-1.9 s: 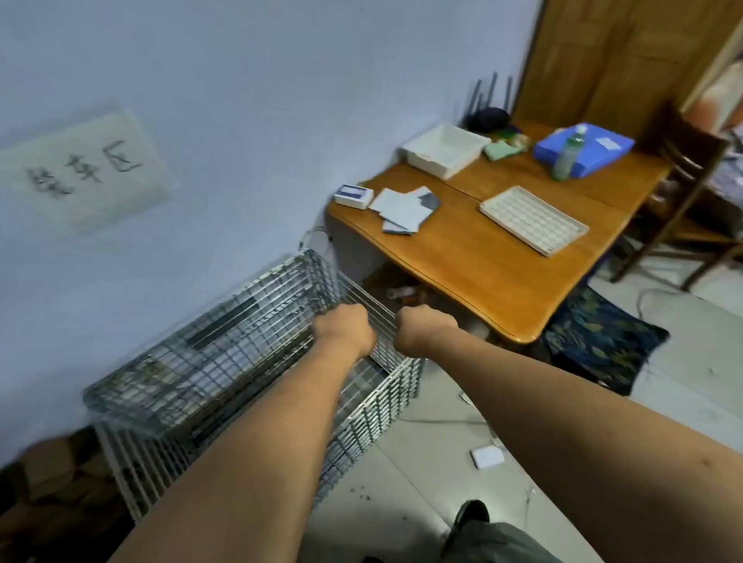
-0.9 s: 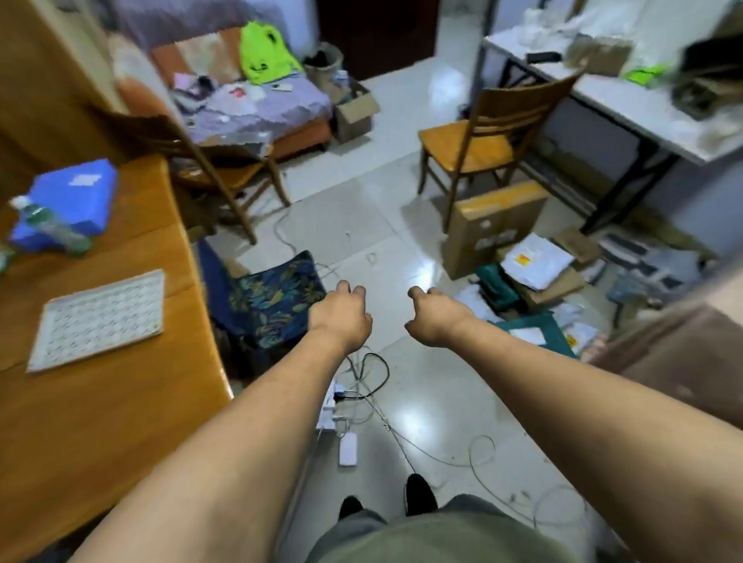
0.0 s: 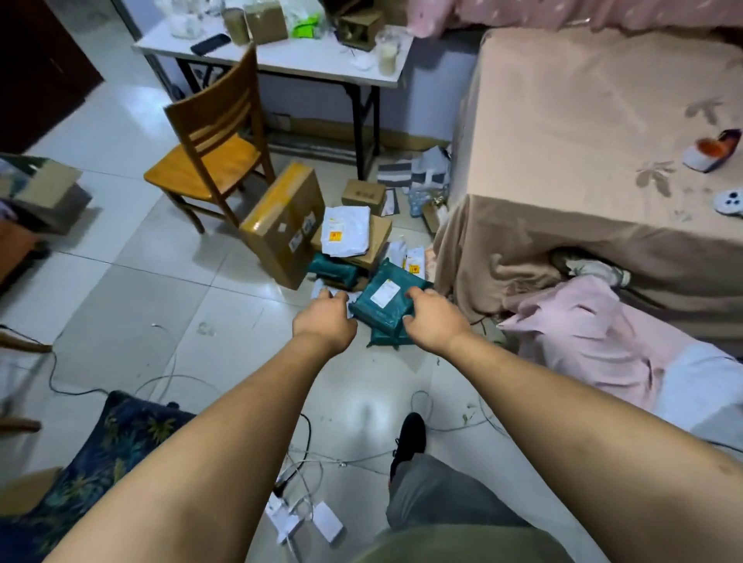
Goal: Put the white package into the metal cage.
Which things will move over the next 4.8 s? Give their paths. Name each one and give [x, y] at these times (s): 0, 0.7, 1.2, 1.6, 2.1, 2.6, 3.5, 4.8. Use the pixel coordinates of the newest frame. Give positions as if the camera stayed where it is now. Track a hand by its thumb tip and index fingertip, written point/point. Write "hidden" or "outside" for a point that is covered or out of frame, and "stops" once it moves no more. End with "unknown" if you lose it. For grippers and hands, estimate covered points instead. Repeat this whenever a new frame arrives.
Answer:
white plastic mailer package: [346, 231] [346, 231] [346, 231] [346, 231] [345, 230] [345, 209] [399, 213] outside
left hand: [351, 310]/[343, 292] [311, 202]/[307, 193] [316, 198]/[317, 186] [333, 225]/[331, 212] [336, 233]/[332, 221] [334, 213]/[331, 196] [369, 199]/[393, 177] outside
right hand: [409, 312]/[410, 291] [362, 202]/[367, 184] [346, 203]/[357, 186] [347, 225]/[356, 209] [350, 234]/[361, 220] [351, 217]/[364, 199] [387, 221]/[426, 218] outside

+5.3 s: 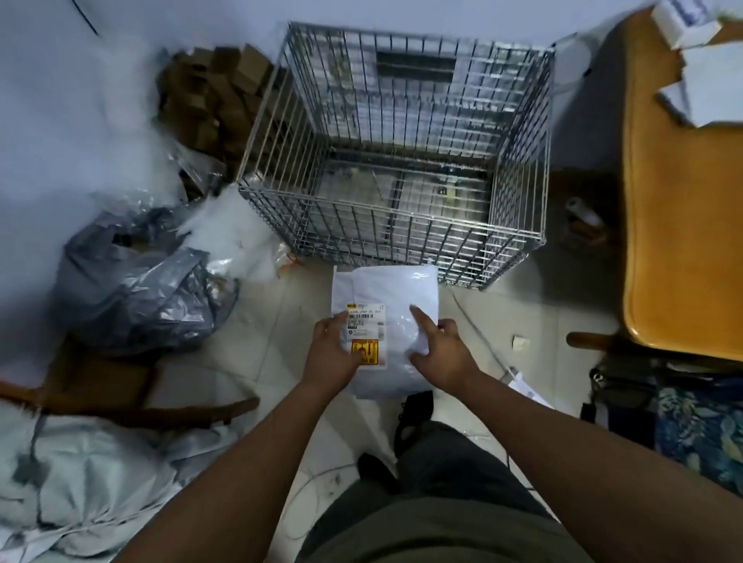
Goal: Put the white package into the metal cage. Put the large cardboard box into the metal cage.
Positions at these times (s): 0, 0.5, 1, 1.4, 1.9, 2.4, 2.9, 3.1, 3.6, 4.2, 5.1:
white plastic mailer package: [385, 330] [372, 313] [381, 313] [387, 311] [387, 318] [387, 318] [387, 318] [387, 318] hidden hidden hidden
left hand: [359, 358]/[344, 316] [348, 322]/[341, 296] [365, 322]/[361, 304] [371, 317]/[370, 301] [374, 313]/[373, 296] [373, 299]/[381, 274] [464, 287]/[475, 271] [554, 343]/[561, 323] outside outside outside
right hand: [411, 353]/[416, 305] [392, 328]/[393, 294] [392, 329]/[393, 305] [397, 328]/[397, 308] [398, 322]/[400, 303] [417, 305]/[425, 286] [495, 332]/[518, 313] [572, 392]/[600, 375] outside outside outside

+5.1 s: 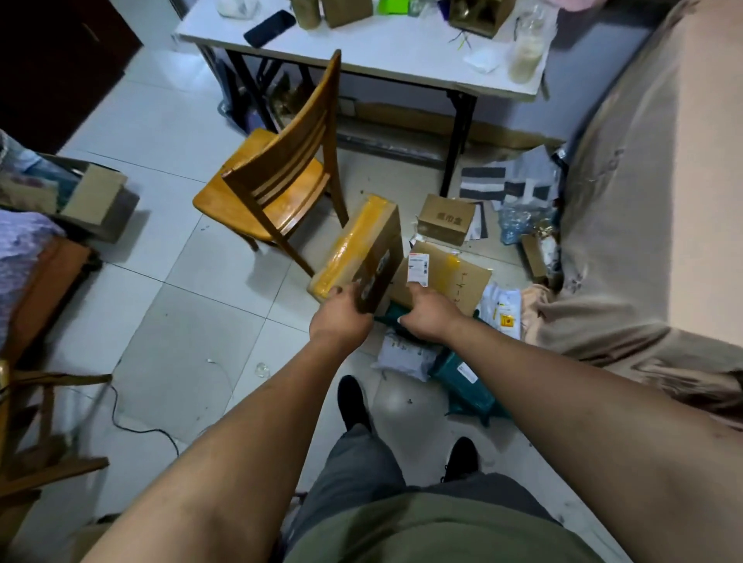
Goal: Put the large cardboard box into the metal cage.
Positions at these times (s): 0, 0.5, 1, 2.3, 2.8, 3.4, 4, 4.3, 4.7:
large cardboard box with yellow tape: [360, 252] [360, 252] [360, 252] [327, 238] [377, 248] [469, 296] [478, 372] [490, 440] outside
left hand: [368, 313]/[356, 280] [334, 273]/[327, 248] [366, 264]/[356, 233] [332, 235]/[316, 189] [314, 215]/[300, 172] [395, 248]/[401, 212] [424, 305]/[453, 271] [454, 372]/[506, 343] outside
right hand: [401, 314]/[405, 285] [348, 254]/[363, 238] [369, 257]/[377, 243] [384, 290]/[398, 265] [443, 279]/[470, 263] [523, 327]/[578, 306] [507, 430]/[583, 441] [480, 538]/outside outside

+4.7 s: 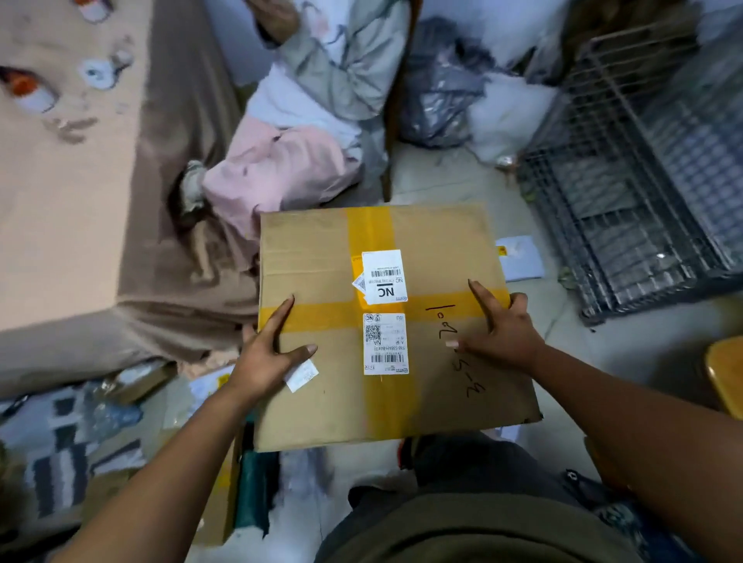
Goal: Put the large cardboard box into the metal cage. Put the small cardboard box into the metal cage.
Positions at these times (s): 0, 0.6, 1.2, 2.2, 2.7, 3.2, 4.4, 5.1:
large cardboard box with yellow tape: [389, 325] [493, 245] [506, 189] [469, 199] [467, 218] [465, 228] [464, 236] [464, 236]
left hand: [314, 347]/[291, 295] [443, 207]/[442, 167] [473, 125]/[492, 82] [473, 149]/[486, 125] [464, 175]/[478, 153] [464, 178]/[479, 162] [618, 105]/[633, 110] [682, 346]/[716, 380]
right hand: [449, 341]/[474, 278] [559, 253]/[627, 208] [549, 176]/[620, 156] [481, 191]/[516, 193] [479, 215]/[507, 212] [479, 220]/[505, 219] [617, 122]/[646, 137] [646, 339]/[672, 400]

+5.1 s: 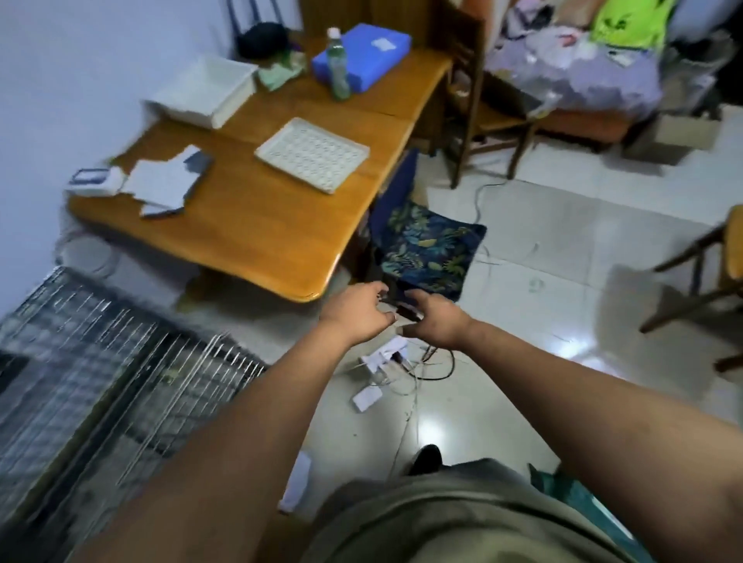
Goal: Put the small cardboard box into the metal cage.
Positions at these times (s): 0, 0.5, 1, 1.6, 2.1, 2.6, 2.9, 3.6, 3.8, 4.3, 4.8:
small flat cardboard box with yellow tape: hidden [728, 481] [728, 481] [728, 481] [728, 481] [728, 481] [731, 482] outside outside outside outside
left hand: [406, 313]/[396, 287] [565, 303]/[566, 279] [688, 370]/[709, 354] outside outside [742, 459]/outside [719, 462]/outside outside outside outside outside
right hand: [405, 330]/[414, 294] [577, 329]/[617, 308] [685, 430]/[741, 448] outside outside [739, 491]/outside [715, 490]/outside outside outside outside outside

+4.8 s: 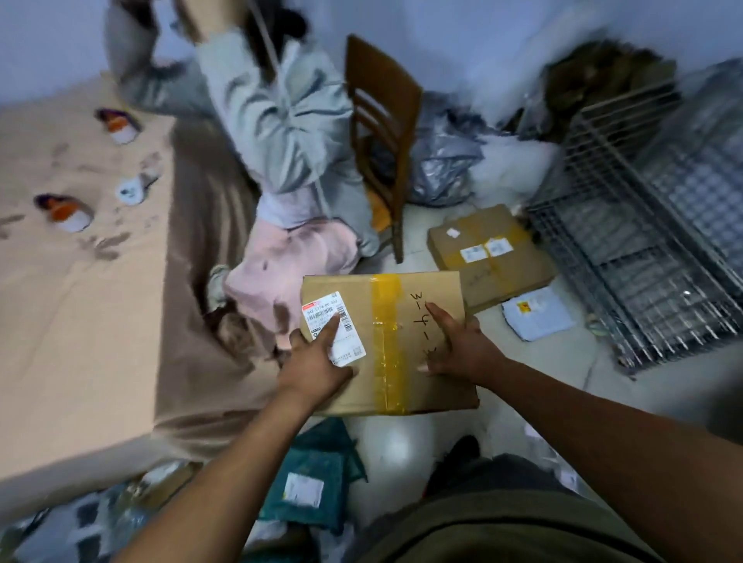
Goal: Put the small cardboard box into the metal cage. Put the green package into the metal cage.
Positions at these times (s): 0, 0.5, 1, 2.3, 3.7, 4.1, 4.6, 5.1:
small flat cardboard box with yellow tape: [388, 342] [538, 248] [562, 199] [516, 242] [598, 136] hidden hidden hidden
left hand: [364, 366]/[343, 309] [500, 250]/[507, 207] [533, 197]/[546, 166] [500, 234]/[512, 220] [716, 193]/outside outside outside outside
right hand: [426, 365]/[439, 298] [554, 281]/[597, 236] [567, 229]/[614, 205] [509, 258]/[536, 254] [685, 232]/[732, 258] [693, 393]/[733, 454] outside outside

